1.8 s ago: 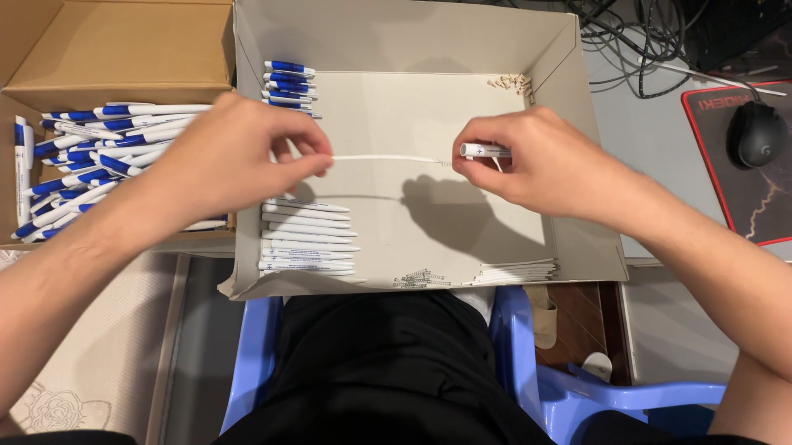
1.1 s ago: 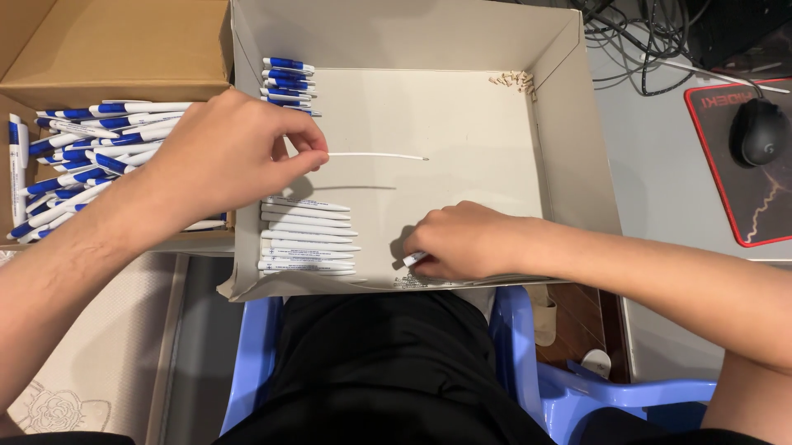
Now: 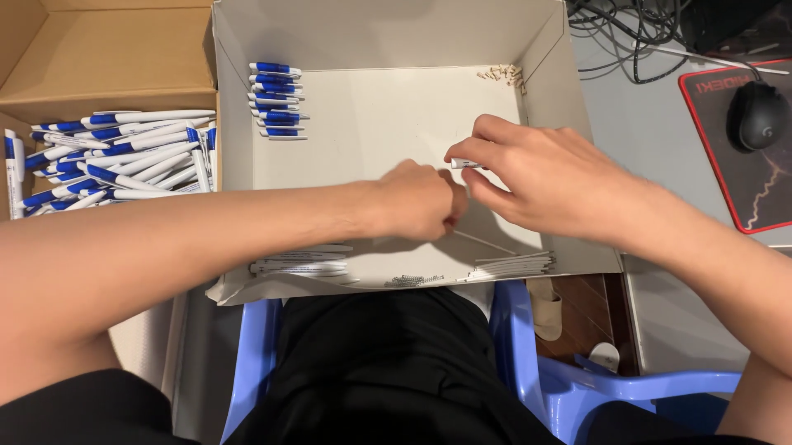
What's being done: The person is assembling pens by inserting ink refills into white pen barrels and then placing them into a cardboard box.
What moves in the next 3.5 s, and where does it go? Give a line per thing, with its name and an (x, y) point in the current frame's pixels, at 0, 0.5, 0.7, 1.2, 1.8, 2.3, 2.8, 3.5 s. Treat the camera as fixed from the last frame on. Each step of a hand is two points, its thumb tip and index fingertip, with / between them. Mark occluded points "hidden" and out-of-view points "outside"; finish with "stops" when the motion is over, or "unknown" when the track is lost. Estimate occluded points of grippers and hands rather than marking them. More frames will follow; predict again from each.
white pen barrel: (467, 163) (462, 165) (459, 166) (462, 163) (453, 165) (396, 179) (321, 195) hidden
thin white ink refill: (483, 242) (509, 252) stops
left hand: (444, 224)/(443, 228) (449, 236)/(462, 248) (446, 239)/(474, 250) (457, 241)/(508, 252) (442, 182)/(433, 139) (362, 179)/(372, 160) (266, 171)/(283, 192) (269, 195)/(280, 210)
right hand: (471, 178)/(454, 157) (482, 174)/(453, 159) (481, 174)/(453, 159) (487, 170)/(459, 153) (451, 174)/(445, 159) (421, 188)/(401, 164) (455, 191)/(442, 170) (456, 188)/(445, 170)

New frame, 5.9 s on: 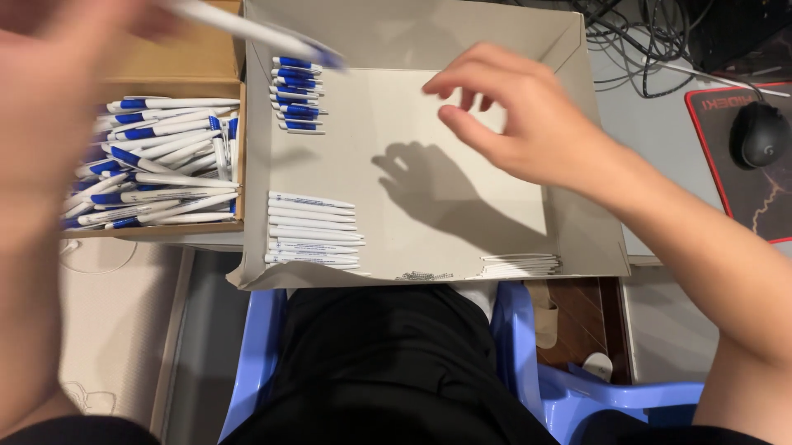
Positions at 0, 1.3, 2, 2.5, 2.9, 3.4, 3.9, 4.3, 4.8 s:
white pen barrel: (229, 23) (441, 142) (438, 157) (428, 160) (427, 165) (428, 167) (430, 161) (424, 164) (424, 167)
blue pen top with clip: (322, 56) (366, 152) (373, 168) (371, 159) (378, 170) (376, 177) (378, 167) stops
left hand: outside/(163, 30) (372, 161)/(381, 148) (382, 178)/(390, 160) (372, 177)/(383, 146) (381, 186)/(390, 164) (379, 185)/(383, 187) (376, 179)/(387, 164) (369, 177)/(387, 163) (369, 179)/(386, 163)
right hand: (444, 114)/(428, 98) (473, 148)/(461, 147) (451, 162)/(436, 155) (451, 156)/(458, 181) (453, 158)/(455, 181) (457, 157)/(448, 164) (453, 157)/(449, 164) (452, 159)/(449, 176) (450, 161)/(453, 179)

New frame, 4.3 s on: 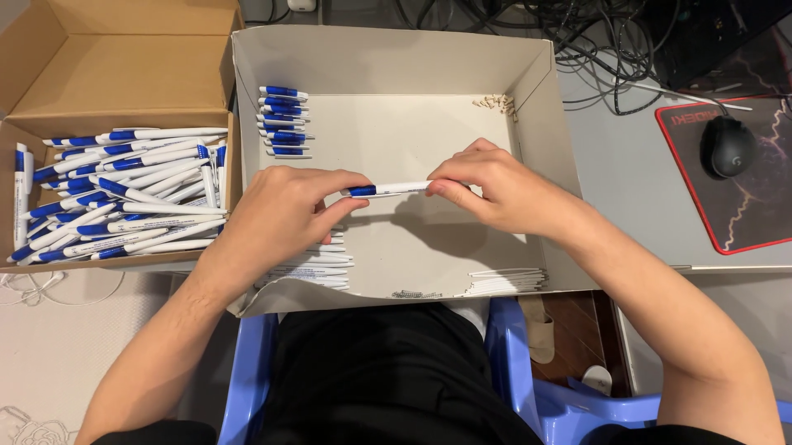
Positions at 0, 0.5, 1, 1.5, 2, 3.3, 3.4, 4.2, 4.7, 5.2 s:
white pen barrel: (406, 188) (406, 190) (406, 192) (406, 192) (407, 195) (424, 197) (422, 195) (409, 200) (411, 199) (427, 196)
blue pen top with clip: (361, 190) (363, 191) (364, 192) (364, 192) (367, 194) (368, 196) (367, 196) (371, 200) stops
right hand: (432, 183)/(431, 199) (430, 184)/(435, 202) (429, 186)/(441, 204) (431, 185)/(442, 206) (428, 187)/(441, 209) (434, 205)/(427, 196) (430, 206)/(422, 196) (433, 196)/(430, 209) (431, 195)/(420, 200) (433, 205)/(427, 196)

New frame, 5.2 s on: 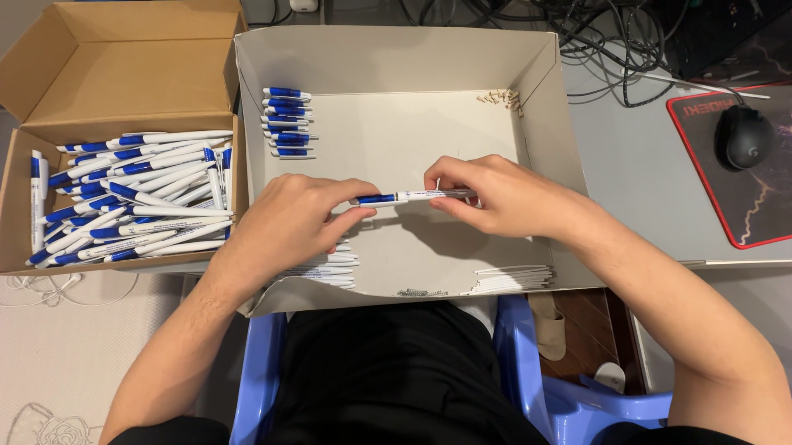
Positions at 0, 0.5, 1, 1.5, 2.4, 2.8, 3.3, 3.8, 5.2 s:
white pen barrel: (431, 194) (445, 186) (449, 179) (443, 178) (447, 163) (440, 182) (488, 166) (417, 190) (527, 152)
blue pen top with clip: (376, 199) (363, 190) (341, 171) (296, 84) (288, 95) stops
thin white ink refill: hidden (409, 192) (423, 184) (415, 180) (412, 166) (414, 190) (394, 184) (369, 201) (508, 226)
left hand: (362, 212)/(378, 198) (354, 204)/(370, 186) (340, 183)/(351, 171) (243, 96)/(262, 94) (408, 203)/(408, 163) (413, 196)/(416, 203) (342, 202)/(347, 212) (345, 210)/(353, 214) (469, 225)/(489, 229)
right hand: (437, 203)/(430, 194) (450, 199)/(446, 188) (465, 186)/(455, 184) (445, 185)/(443, 184) (458, 171)/(454, 160) (457, 186)/(454, 173) (499, 175)/(496, 163) (423, 197)/(413, 193) (521, 154)/(508, 147)

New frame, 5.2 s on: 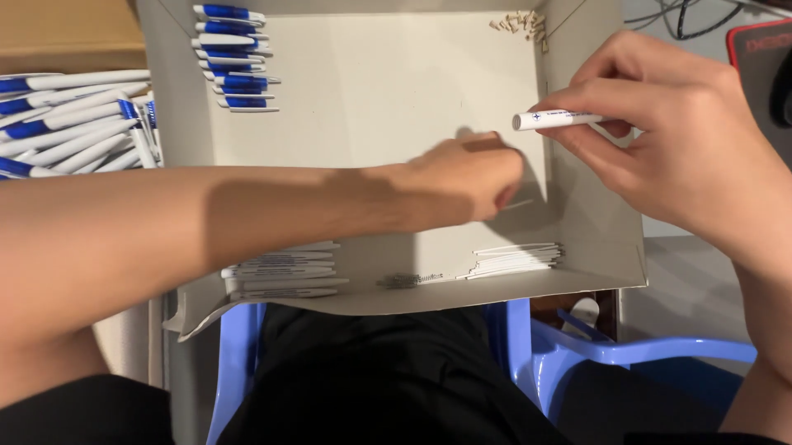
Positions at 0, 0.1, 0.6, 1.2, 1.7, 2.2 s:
white pen barrel: (559, 119) (553, 120) (562, 111) (549, 76) (390, 242) (435, 186)
thin white ink refill: (517, 205) (518, 212) (521, 242) (525, 257) stops
left hand: (470, 203)/(493, 208) (489, 210)/(510, 217) (505, 237)/(508, 236) (431, 208)/(438, 219) (314, 117)/(320, 122) (437, 49)/(451, 53)
right hand: (550, 120)/(535, 111) (540, 122)/(527, 112) (526, 115)/(544, 113) (516, 78)/(515, 85) (397, 256)/(412, 247) (449, 198)/(436, 193)

